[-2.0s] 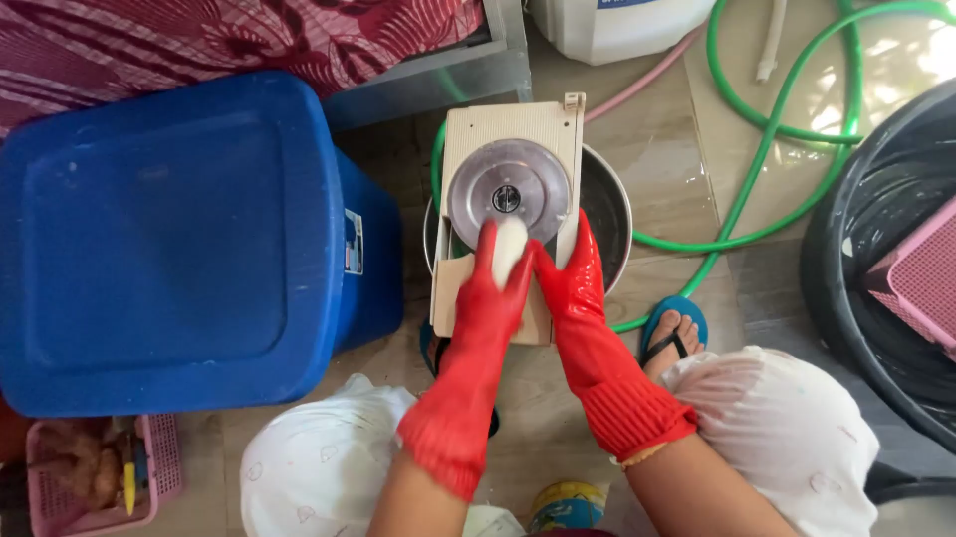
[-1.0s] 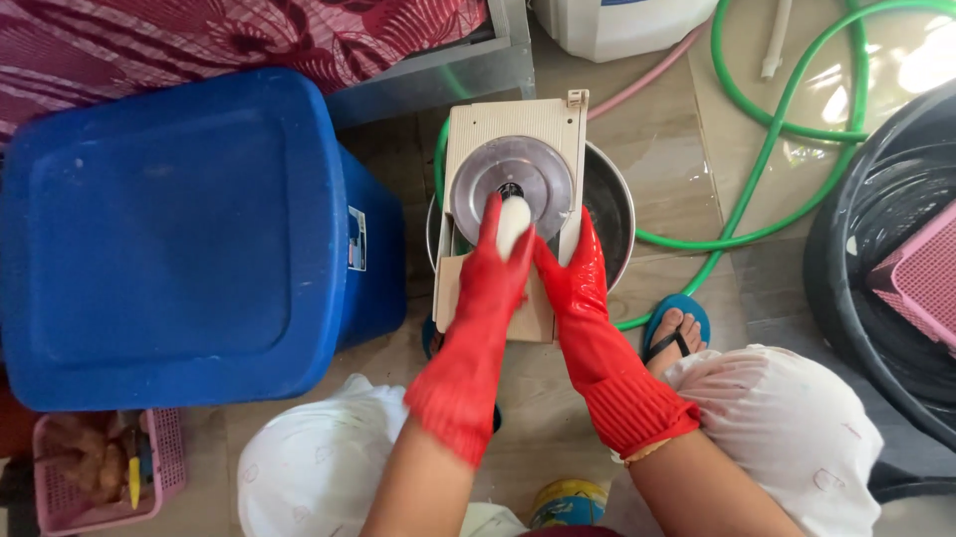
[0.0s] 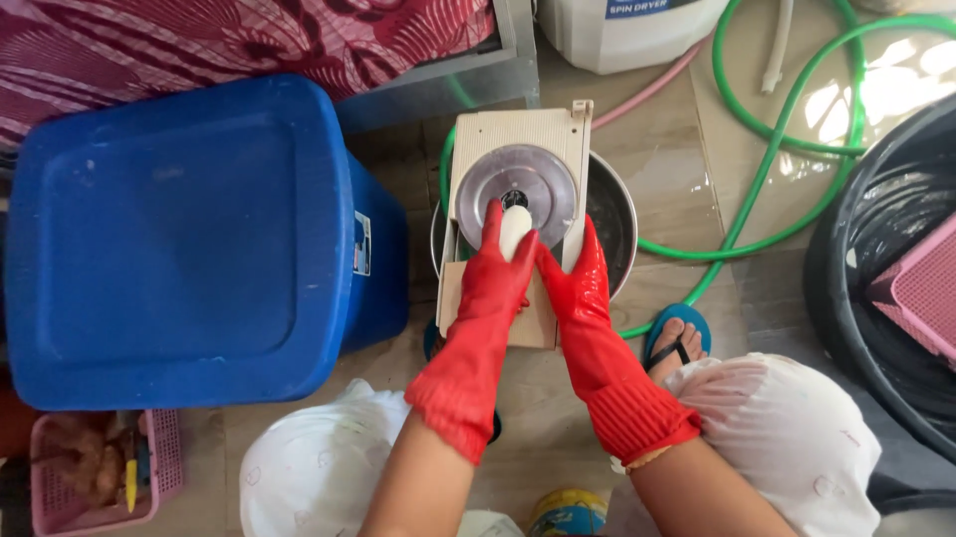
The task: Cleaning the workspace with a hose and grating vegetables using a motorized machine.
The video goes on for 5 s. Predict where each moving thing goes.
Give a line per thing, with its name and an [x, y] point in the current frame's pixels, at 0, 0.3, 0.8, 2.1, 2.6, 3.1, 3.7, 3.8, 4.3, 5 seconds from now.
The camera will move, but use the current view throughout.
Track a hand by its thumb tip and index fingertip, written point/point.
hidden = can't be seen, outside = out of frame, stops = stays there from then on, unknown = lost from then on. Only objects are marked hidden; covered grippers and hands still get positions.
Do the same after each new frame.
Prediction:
peeled white root vegetable: [514, 233] [502, 297] [504, 282] [508, 260] [510, 252] [498, 266] stops
empty pink plastic basket: [923, 289] [923, 289] [923, 289] outside outside [588, 312] [206, 305] [195, 296] [179, 263] [179, 263]
green garden hose: [754, 189] [754, 189] [754, 189] [754, 189] [754, 189] [754, 189] [754, 189] [754, 189] [754, 189] [731, 253]
left hand: [535, 235]/[498, 202] [530, 303]/[493, 263] [528, 291]/[488, 252] [537, 280]/[498, 244] [531, 276]/[496, 240] [380, 246]/[407, 215] outside/[40, 368] outside/[68, 376] [257, 221]/[205, 202] [451, 176]/[450, 183]
right hand: [529, 236]/[585, 211] [529, 239]/[583, 214] [536, 240]/[587, 214] [862, 341]/[889, 326] outside [744, 535]/[733, 411] [198, 481]/[179, 465] [234, 425]/[188, 433] [501, 231]/[504, 166] [631, 85]/[649, 39]

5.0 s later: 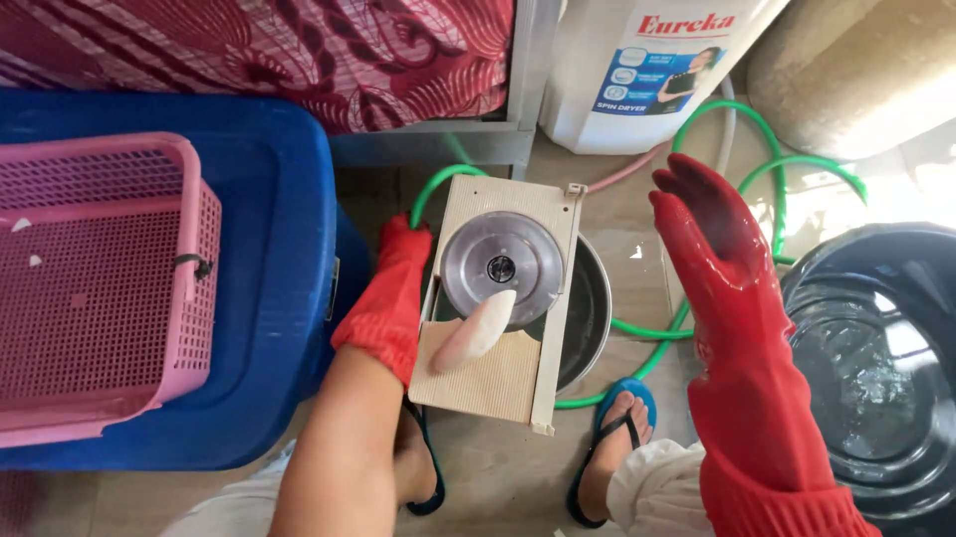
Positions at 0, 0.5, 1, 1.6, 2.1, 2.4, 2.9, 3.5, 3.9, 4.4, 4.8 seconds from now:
peeled white root vegetable: [475, 331] [475, 331] [475, 331] [475, 331] [475, 331] [489, 320] [488, 303] [493, 363] [502, 328] [490, 321] [476, 354]
green garden hose: [672, 331] [693, 313] [862, 160] [760, 389] [659, 424] [651, 435] [704, 277] stops
left hand: [426, 224]/[424, 230] [446, 142]/[445, 153] [919, 226]/[904, 194] [650, 337]/[657, 301] [663, 381]/[668, 348] [543, 340]/[528, 297] [489, 346]/[475, 294] [506, 398]/[488, 347] [517, 356]/[498, 309] [504, 350]/[493, 305] [497, 388]/[487, 347]
right hand: [665, 203]/[674, 160] [728, 207]/[729, 165] outside outside outside outside [943, 390]/outside [525, 321]/[582, 299] [515, 298]/[576, 279] stops

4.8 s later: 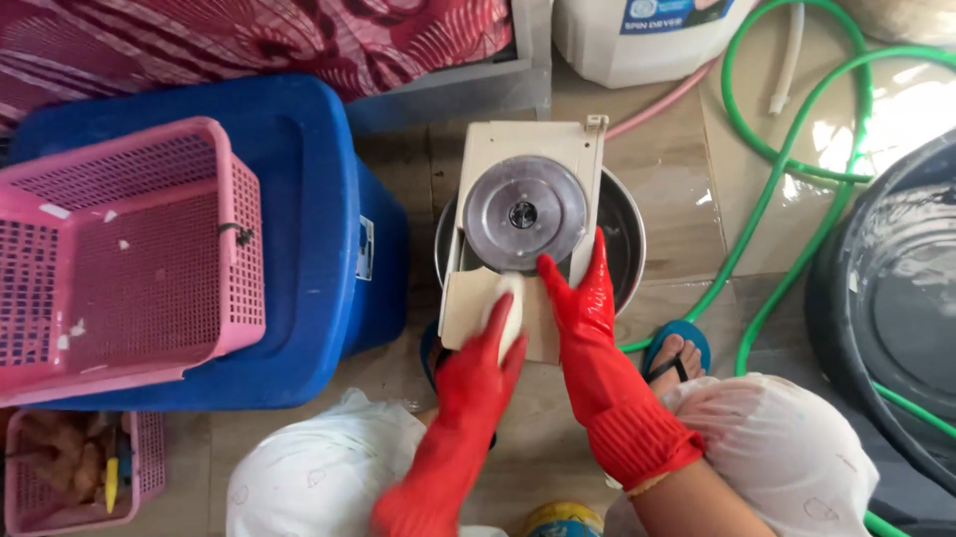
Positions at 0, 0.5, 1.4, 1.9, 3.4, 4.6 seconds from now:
peeled white root vegetable: [509, 310] [515, 297] [512, 319] [515, 308] [525, 278] [523, 295]
left hand: [526, 340]/[513, 301] [534, 322]/[521, 283] [532, 344]/[520, 301] [531, 332]/[517, 289] [543, 295]/[528, 252] [542, 313]/[527, 266]

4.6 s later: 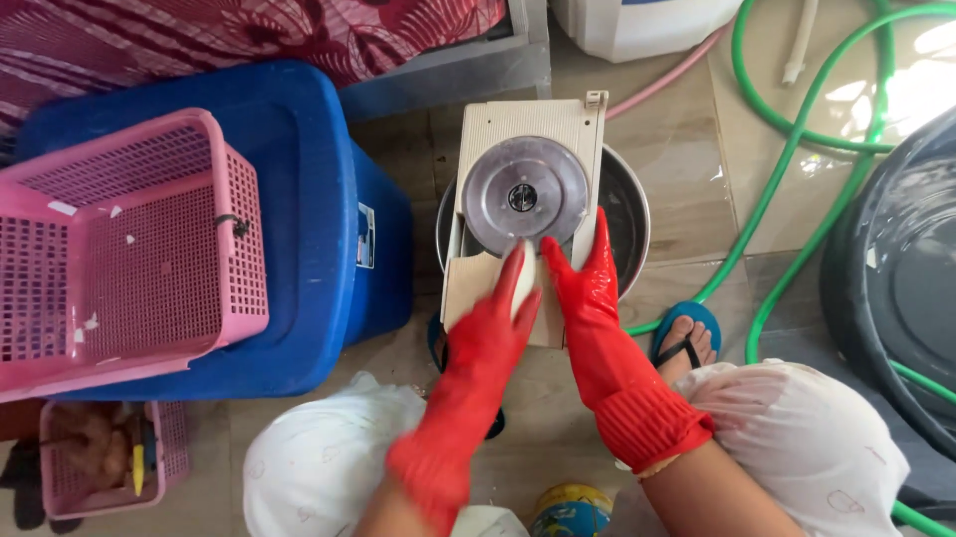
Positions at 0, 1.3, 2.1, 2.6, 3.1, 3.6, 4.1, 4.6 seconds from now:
peeled white root vegetable: [524, 274] [535, 227] [521, 283] [516, 275] [518, 271] [517, 269] [520, 259] [522, 256]
left hand: [541, 292]/[525, 245] [540, 239]/[521, 196] [535, 298]/[519, 252] [528, 290]/[513, 243] [531, 288]/[514, 239] [530, 286]/[512, 240] [534, 276]/[513, 231] [529, 273]/[513, 228]

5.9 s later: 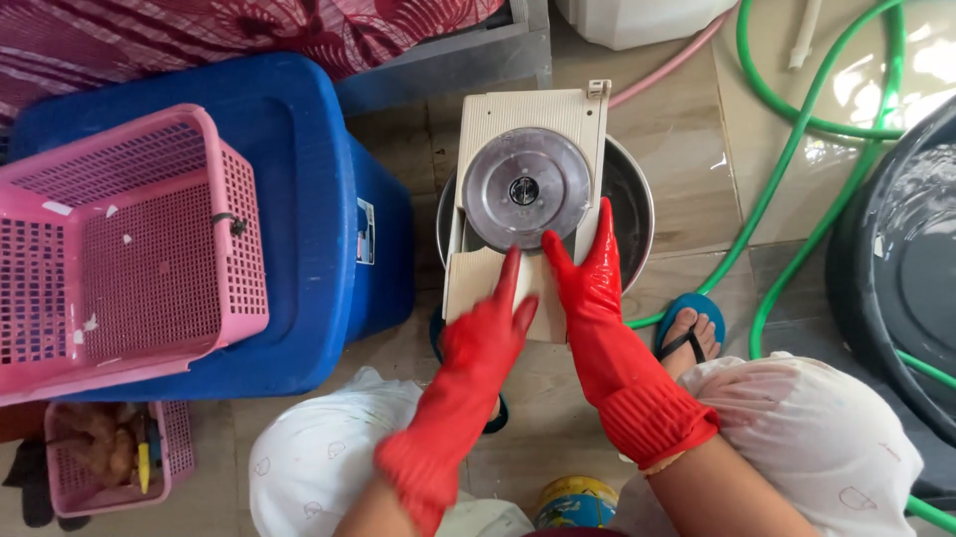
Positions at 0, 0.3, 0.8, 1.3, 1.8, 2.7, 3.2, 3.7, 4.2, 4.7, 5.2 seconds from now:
peeled white root vegetable: [521, 283] [534, 215] [516, 302] [516, 284] [514, 283] [523, 237] [525, 239] [520, 245] [522, 241] [521, 241] [512, 248]
left hand: [538, 298]/[518, 249] [545, 230]/[528, 190] [530, 314]/[516, 299] [535, 292]/[517, 288] [532, 294]/[510, 299] [535, 244]/[513, 257] [537, 245]/[519, 253] [533, 246]/[509, 193] [532, 243]/[513, 196] [532, 244]/[513, 200] [521, 246]/[516, 217]

